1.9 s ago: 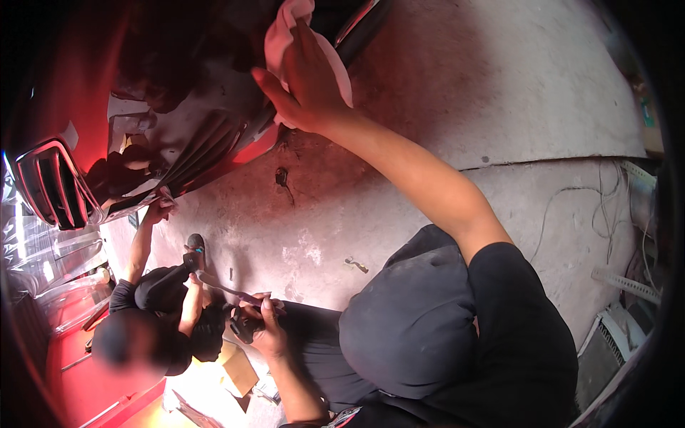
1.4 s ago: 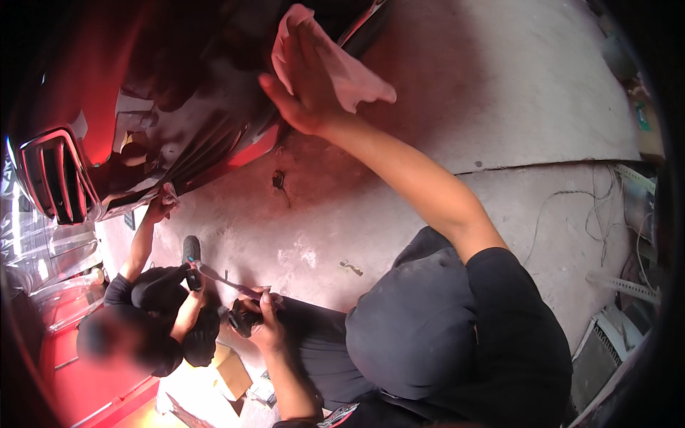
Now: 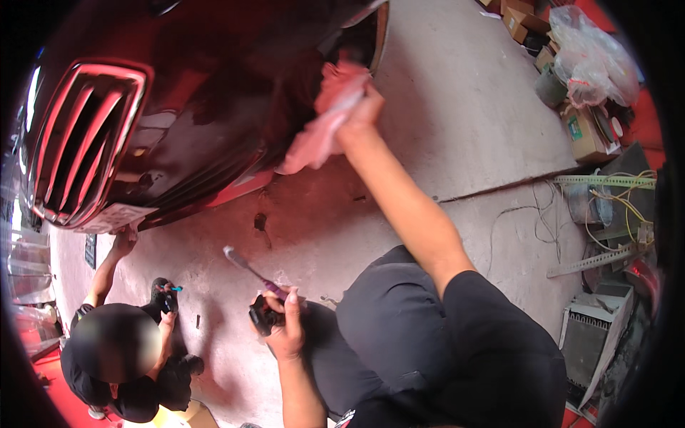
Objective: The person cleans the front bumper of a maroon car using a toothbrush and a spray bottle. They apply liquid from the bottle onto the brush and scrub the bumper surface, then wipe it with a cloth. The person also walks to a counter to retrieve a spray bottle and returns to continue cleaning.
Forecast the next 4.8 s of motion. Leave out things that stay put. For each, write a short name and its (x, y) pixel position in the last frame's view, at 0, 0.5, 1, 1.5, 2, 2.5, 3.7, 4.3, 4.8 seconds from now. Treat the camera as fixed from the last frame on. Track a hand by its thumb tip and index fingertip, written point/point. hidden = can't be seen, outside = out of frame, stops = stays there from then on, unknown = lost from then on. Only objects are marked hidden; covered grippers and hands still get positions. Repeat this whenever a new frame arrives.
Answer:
white cloth: (326, 116) (418, 134) (431, 126) (459, 104) (416, 174) (425, 166) stops
purple and grey toothbrush: (262, 279) (317, 227) (308, 211) (213, 208) (209, 215) (304, 177) (430, 176) (427, 188) (428, 184)
amber spray bottle with black trigger: (268, 314) (314, 273) (315, 254) (262, 261) (232, 279) (302, 247) (271, 221) (239, 228) (251, 222)
left hand: (293, 294)/(283, 307) (341, 260)/(329, 274) (343, 231)/(332, 248) (276, 228)/(258, 235) (263, 241)/(254, 259) (333, 229)/(314, 226) (304, 205)/(290, 223) (236, 187)/(227, 192) (251, 176)/(238, 169)
right hand: (369, 78)/(352, 68) (444, 85)/(421, 74) (438, 78)/(430, 73) (473, 68)/(460, 63) (425, 153)/(427, 140) (331, 214)/(303, 211) (438, 187)/(426, 176) stops

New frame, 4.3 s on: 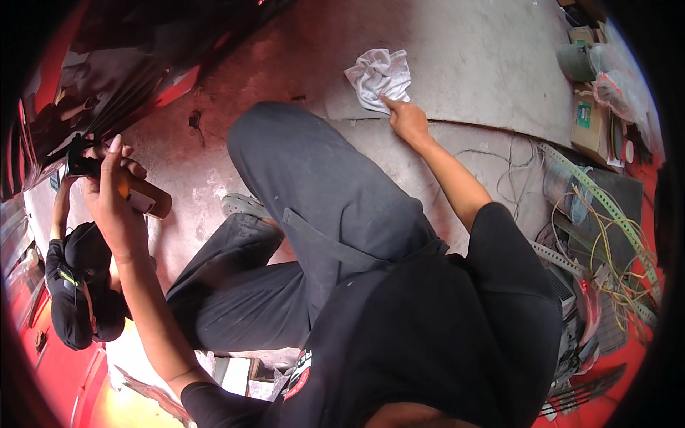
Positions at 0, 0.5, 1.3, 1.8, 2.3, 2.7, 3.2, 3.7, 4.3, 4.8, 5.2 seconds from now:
purple and grey toothbrush: (383, 98) (385, 94) (396, 81) (394, 81) (240, 107) (259, 120) (264, 121) (308, 101) (377, 70) outside outside
amber spray bottle with black trigger: (124, 182) (130, 177) (133, 185) (141, 174) (169, 154) (185, 151) (191, 153) (186, 168) (148, 165) (131, 168) (137, 169)
left hand: (115, 144)/(112, 147) (120, 136)/(117, 121) (126, 147)/(120, 129) (148, 145)/(143, 126) (199, 148)/(186, 136) (208, 149)/(200, 135) (211, 151)/(204, 136) (210, 169)/(205, 124) (177, 160)/(166, 119) (165, 152)/(150, 116) (172, 153)/(155, 120)
right hand: (398, 106)/(389, 93) (401, 102)/(387, 88) (403, 85)/(393, 76) (401, 88)/(392, 81) (275, 119)/(242, 105) (287, 119)/(254, 116) (296, 121)/(259, 117) (337, 106)/(301, 94) (382, 81)/(377, 73) outside outside

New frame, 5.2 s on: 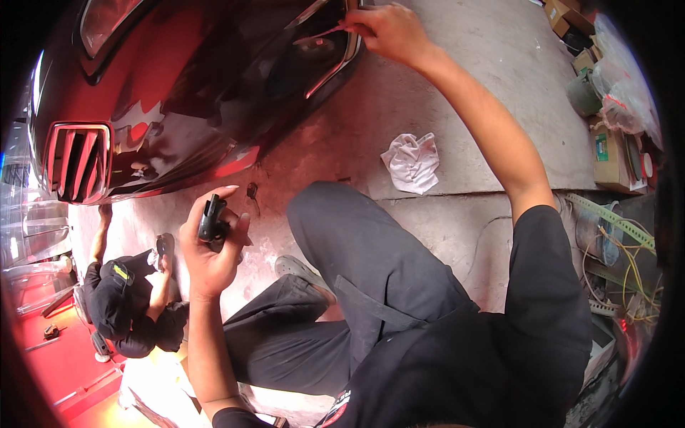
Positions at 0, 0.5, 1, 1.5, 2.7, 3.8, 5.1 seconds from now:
purple and grey toothbrush: (334, 30) (338, 22) (365, 19) (356, 28) (365, 53) (366, 48) (353, 41)
amber spray bottle with black trigger: (214, 223) (211, 228) (215, 232) (219, 228) (228, 225) (233, 225) (236, 221)
left hand: (243, 216)/(231, 189) (241, 224)/(230, 195) (243, 231)/(230, 199) (245, 229)/(234, 196) (253, 224)/(243, 188) (256, 226)/(247, 193) (258, 220)/(249, 190)
right hand: (356, 28)/(350, 22) (359, 17)/(357, 13) (380, 20)/(378, 15) (376, 33)/(373, 28) (365, 66)/(368, 63) (363, 63)/(367, 68) (356, 53)/(360, 54)

